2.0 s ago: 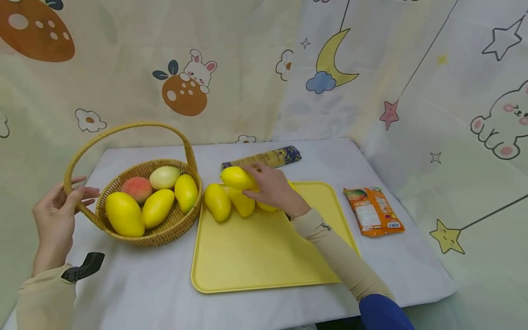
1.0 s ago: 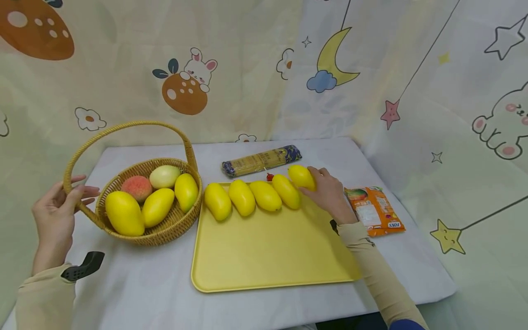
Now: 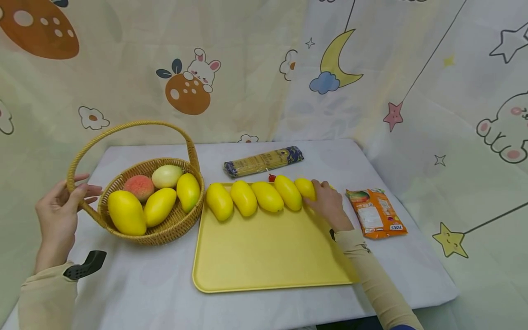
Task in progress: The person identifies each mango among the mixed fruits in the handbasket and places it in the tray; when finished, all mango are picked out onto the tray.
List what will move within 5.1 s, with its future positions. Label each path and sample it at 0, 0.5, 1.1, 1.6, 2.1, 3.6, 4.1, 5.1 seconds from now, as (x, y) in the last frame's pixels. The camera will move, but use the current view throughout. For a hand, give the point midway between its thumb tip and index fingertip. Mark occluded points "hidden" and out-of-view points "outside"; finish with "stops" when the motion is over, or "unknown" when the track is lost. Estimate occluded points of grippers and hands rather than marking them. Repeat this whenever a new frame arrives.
large yellow mango: (127, 213) (127, 213) (127, 213) (127, 213) (127, 213) (127, 213) (124, 212) (159, 195)
right hand: (311, 189) (311, 187) (294, 181) (235, 188) (183, 202) (119, 205) (118, 205) (155, 186)

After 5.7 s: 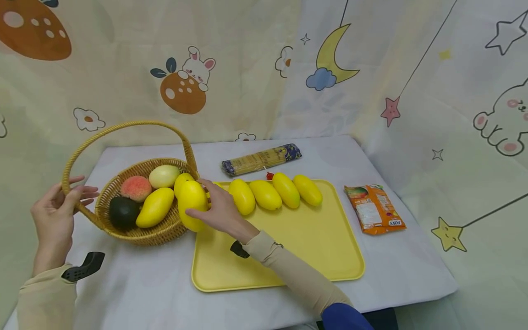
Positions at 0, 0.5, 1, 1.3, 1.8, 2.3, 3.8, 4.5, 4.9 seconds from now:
large yellow mango: (192, 205) (206, 229) (211, 239) (214, 238) (216, 232) stops
right hand: (191, 196) (205, 219) (211, 229) (215, 226) (219, 221) (208, 210) (152, 213) (148, 215) (147, 213)

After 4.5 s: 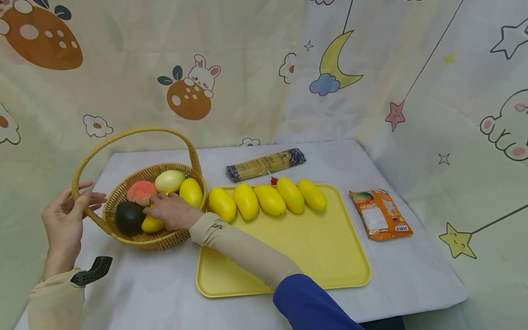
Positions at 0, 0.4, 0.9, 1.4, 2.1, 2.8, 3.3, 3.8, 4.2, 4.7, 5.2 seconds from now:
long yellow mango: (157, 217) (156, 218) (158, 219) (154, 219) (168, 213) (212, 216) (236, 226) (245, 231) (248, 240) stops
right hand: (153, 219) (153, 217) (154, 220) (149, 222) (167, 215) (213, 220) (238, 230) (247, 235) (248, 245) (247, 245) (246, 230)

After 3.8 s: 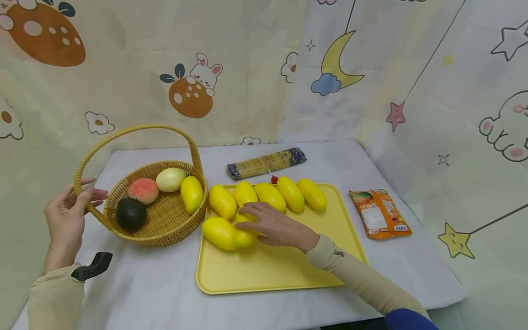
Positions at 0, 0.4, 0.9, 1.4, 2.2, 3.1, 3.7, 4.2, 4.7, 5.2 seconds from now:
long yellow mango: (246, 228) (248, 237) stops
green-tipped yellow mango: (192, 194) (192, 194) (192, 194) (192, 194) (192, 194) (189, 198) (188, 203) (185, 204) (182, 202) (182, 199)
right hand: (248, 233) (248, 243) (247, 243) (247, 228) (201, 201) (183, 195) (182, 200) stops

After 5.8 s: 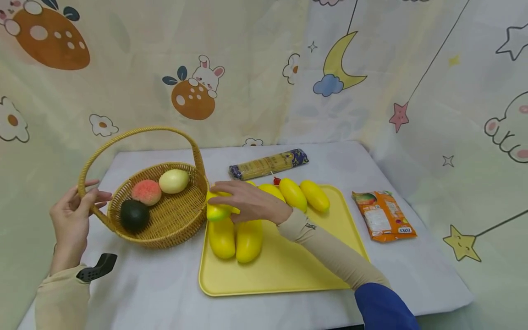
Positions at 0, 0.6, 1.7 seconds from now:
green-tipped yellow mango: (219, 206) (259, 223) (274, 238)
right hand: (220, 212) (261, 227) (276, 245)

